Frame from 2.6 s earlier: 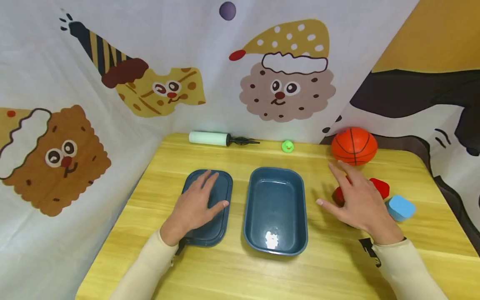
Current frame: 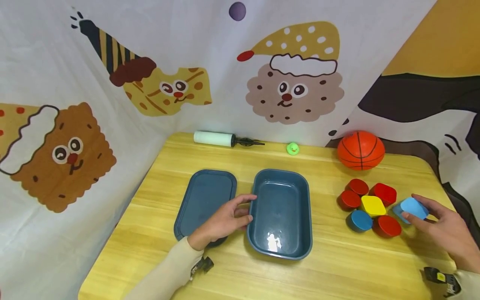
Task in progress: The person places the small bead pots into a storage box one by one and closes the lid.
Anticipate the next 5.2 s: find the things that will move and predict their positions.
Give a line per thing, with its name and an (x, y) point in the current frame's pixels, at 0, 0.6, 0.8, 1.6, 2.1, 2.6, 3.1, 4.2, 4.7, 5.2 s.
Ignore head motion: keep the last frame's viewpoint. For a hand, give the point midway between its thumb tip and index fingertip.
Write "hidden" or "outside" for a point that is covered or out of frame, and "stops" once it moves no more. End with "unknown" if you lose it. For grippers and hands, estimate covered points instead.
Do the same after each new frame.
light blue square bead pot: (411, 210) (399, 201) (389, 197) (335, 192) (301, 200) (276, 214) (265, 228) (264, 234) stops
right hand: (415, 203) (402, 195) (389, 192) (335, 191) (299, 200) (271, 216) (259, 233) (262, 225) (279, 208) (310, 193)

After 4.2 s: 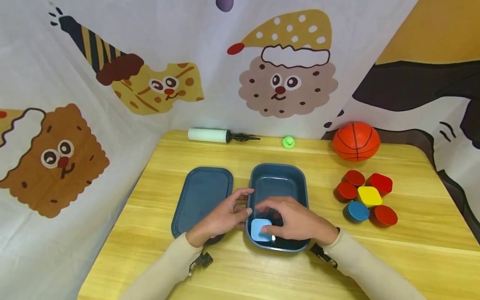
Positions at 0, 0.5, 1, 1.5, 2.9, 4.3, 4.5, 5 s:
red square bead pot: (379, 183) (379, 183) (379, 183) (379, 183) (380, 184) (385, 175) (379, 173) (354, 174)
right hand: (259, 221) (275, 204) (306, 188) (337, 182) (386, 176) (391, 171) (384, 170) (357, 172)

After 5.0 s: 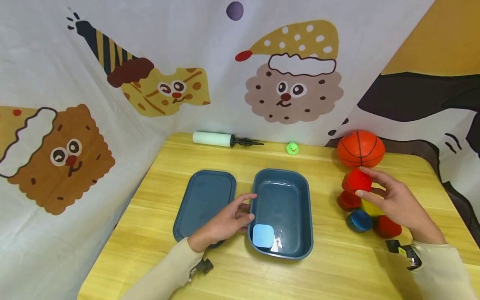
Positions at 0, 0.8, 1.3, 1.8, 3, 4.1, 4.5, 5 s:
red square bead pot: (358, 182) (314, 196) (297, 210) (287, 229) (285, 235) stops
right hand: (360, 180) (314, 197) (295, 211) (285, 232) (286, 224) (360, 195) (386, 195) (389, 212)

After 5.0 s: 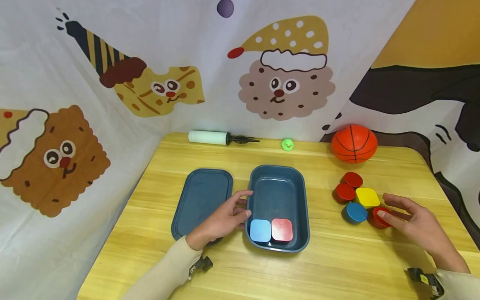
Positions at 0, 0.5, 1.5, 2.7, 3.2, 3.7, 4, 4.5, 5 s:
red round bead pot: (379, 217) (380, 218) (389, 205) (308, 186) (277, 192) (261, 205) (259, 207) stops
right hand: (383, 204) (380, 213) (391, 202) (309, 188) (276, 195) (258, 206) (257, 211) (260, 205) (285, 189)

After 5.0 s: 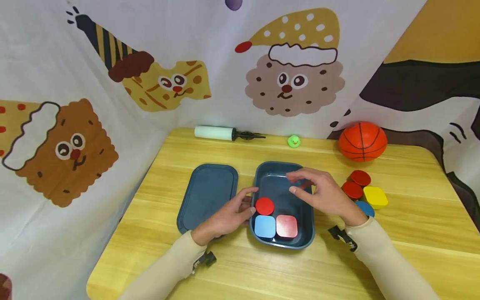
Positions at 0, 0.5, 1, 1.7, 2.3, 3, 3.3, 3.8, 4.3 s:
blue round bead pot: (365, 208) (365, 208) (365, 208) (360, 210) (356, 210) (351, 208) (346, 199) (323, 186) (302, 192)
right hand: (291, 186) (331, 178) (366, 183) (370, 205) (361, 211) (354, 210) (348, 201) (326, 188) (301, 194)

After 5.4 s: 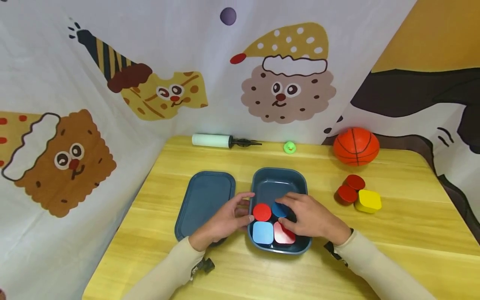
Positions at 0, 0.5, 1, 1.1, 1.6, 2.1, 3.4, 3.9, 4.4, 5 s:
yellow square bead pot: (368, 201) (368, 201) (368, 201) (368, 201) (368, 201) (368, 201) (365, 197) (346, 185) (315, 176) (284, 179)
right hand: (279, 212) (282, 208) (302, 193) (309, 189) (345, 178) (368, 182) (372, 197) (354, 187) (319, 178) (285, 181)

